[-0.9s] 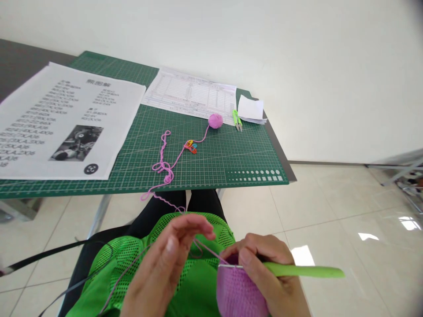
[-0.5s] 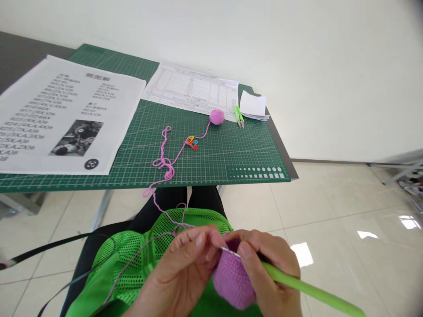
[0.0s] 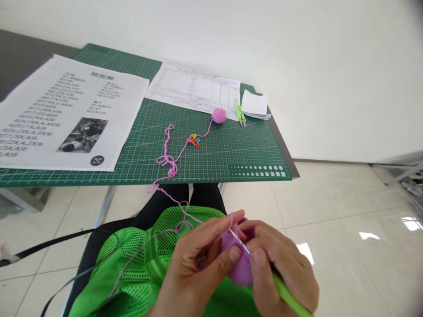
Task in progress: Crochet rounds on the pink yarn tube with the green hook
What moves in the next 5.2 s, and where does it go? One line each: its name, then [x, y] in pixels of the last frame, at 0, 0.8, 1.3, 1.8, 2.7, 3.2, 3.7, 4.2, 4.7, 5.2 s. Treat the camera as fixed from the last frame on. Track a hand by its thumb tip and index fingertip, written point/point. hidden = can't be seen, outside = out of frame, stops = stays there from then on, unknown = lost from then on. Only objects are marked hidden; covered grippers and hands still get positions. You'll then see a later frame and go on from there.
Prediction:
green crochet hook: [278, 285] [273, 285] [265, 283] [280, 281] [301, 302] [342, 314] [299, 300] [270, 290] [313, 313] [334, 311]
pink crocheted tube: [239, 262] [235, 251] [230, 246] [236, 269] [247, 287] [258, 305] [253, 294] [232, 245] [249, 285] [254, 275]
left hand: [240, 247]/[239, 216] [242, 246]/[234, 211] [237, 245]/[224, 208] [241, 253]/[232, 207] [243, 268]/[239, 206] [258, 282]/[252, 217] [253, 272]/[247, 216] [237, 246]/[220, 202] [243, 255]/[232, 206] [254, 263]/[245, 213]
right hand: [253, 248]/[240, 262] [255, 260]/[238, 245] [253, 248]/[238, 246] [246, 250]/[235, 252] [265, 258]/[250, 270] [289, 296]/[264, 306] [272, 298]/[270, 308] [257, 260]/[239, 263] [272, 272]/[258, 283] [293, 287]/[277, 307]

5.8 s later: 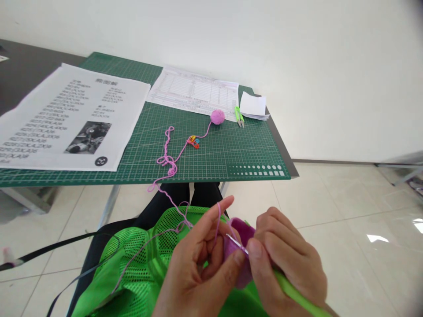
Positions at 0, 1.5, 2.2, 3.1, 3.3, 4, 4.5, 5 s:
green crochet hook: [282, 281] [309, 288] [324, 281] [328, 285] [326, 284] [323, 276] [325, 271] [331, 274]
pink crocheted tube: [241, 253] [245, 275] [248, 278] [244, 265] [244, 265] [248, 267] [249, 265] [253, 270]
left hand: [244, 244]/[230, 199] [245, 262]/[238, 210] [252, 269]/[248, 215] [247, 257]/[218, 182] [248, 258]/[215, 181] [250, 260]/[216, 183] [250, 258]/[220, 181] [253, 263]/[223, 182]
right hand: [251, 236]/[258, 274] [267, 248]/[280, 286] [285, 252]/[294, 287] [287, 252]/[292, 287] [281, 251]/[289, 287] [280, 244]/[288, 283] [280, 237]/[291, 278] [283, 242]/[297, 280]

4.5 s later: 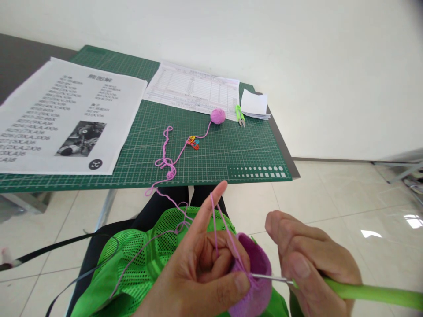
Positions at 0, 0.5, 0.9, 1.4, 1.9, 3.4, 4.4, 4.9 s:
green crochet hook: [336, 289] [342, 292] [347, 299] [345, 302] [336, 289] [317, 304] outside outside
pink crocheted tube: [254, 279] [259, 285] [263, 290] [260, 289] [260, 284] [259, 300] outside outside
left hand: [255, 272]/[221, 185] [259, 277]/[225, 187] [263, 283]/[230, 188] [259, 279]/[226, 187] [258, 282]/[211, 185] [251, 269]/[203, 183] [265, 315]/[223, 193] [262, 313]/[226, 195]
right hand: [287, 250]/[298, 292] [290, 256]/[304, 294] [298, 266]/[307, 302] [296, 267]/[305, 305] [307, 267]/[271, 272] [288, 278]/[273, 301] outside unknown

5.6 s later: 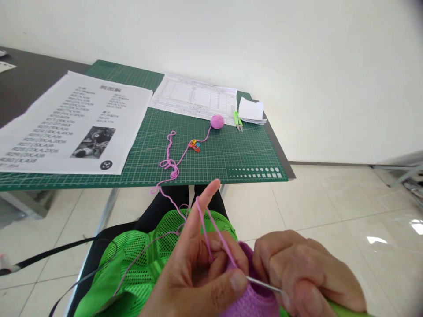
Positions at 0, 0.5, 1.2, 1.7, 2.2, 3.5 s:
green crochet hook: [334, 308] [314, 309] [336, 299] [275, 283] [277, 283] [294, 291]
pink crocheted tube: [253, 291] [247, 285] [250, 287] [235, 280] [225, 276] [241, 284]
left hand: [247, 267]/[214, 186] [248, 271]/[207, 187] [246, 278]/[212, 189] [234, 255]/[197, 183] [211, 229]/[180, 178] [245, 276]/[246, 293]
right hand: [303, 288]/[294, 310] [280, 290]/[274, 314] [302, 296]/outside [236, 301]/[249, 281] [242, 295]/[258, 297] [250, 278]/[268, 298]

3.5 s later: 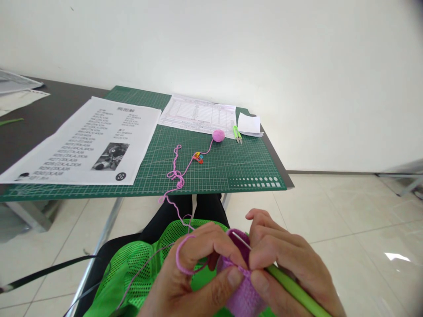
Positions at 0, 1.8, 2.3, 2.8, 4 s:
green crochet hook: [286, 282] hidden hidden [262, 286] [293, 280]
pink crocheted tube: [241, 278] [251, 271] [241, 261] [244, 281] [246, 275]
left hand: [245, 271]/[246, 286] [256, 288]/[266, 304] [243, 261]/[250, 269] [249, 276]/[247, 288] [237, 249]/[238, 270]

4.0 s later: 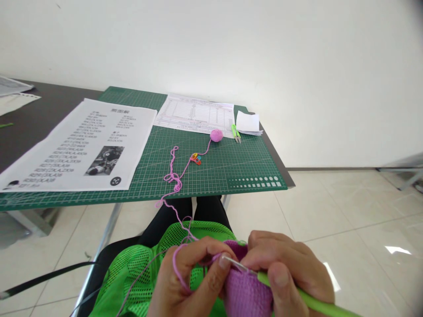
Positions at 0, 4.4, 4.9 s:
green crochet hook: [297, 294] hidden [255, 259]
pink crocheted tube: [247, 286] hidden [218, 260]
left hand: [236, 257]/[238, 279] [173, 241]/[181, 221] [194, 228]/[206, 219]

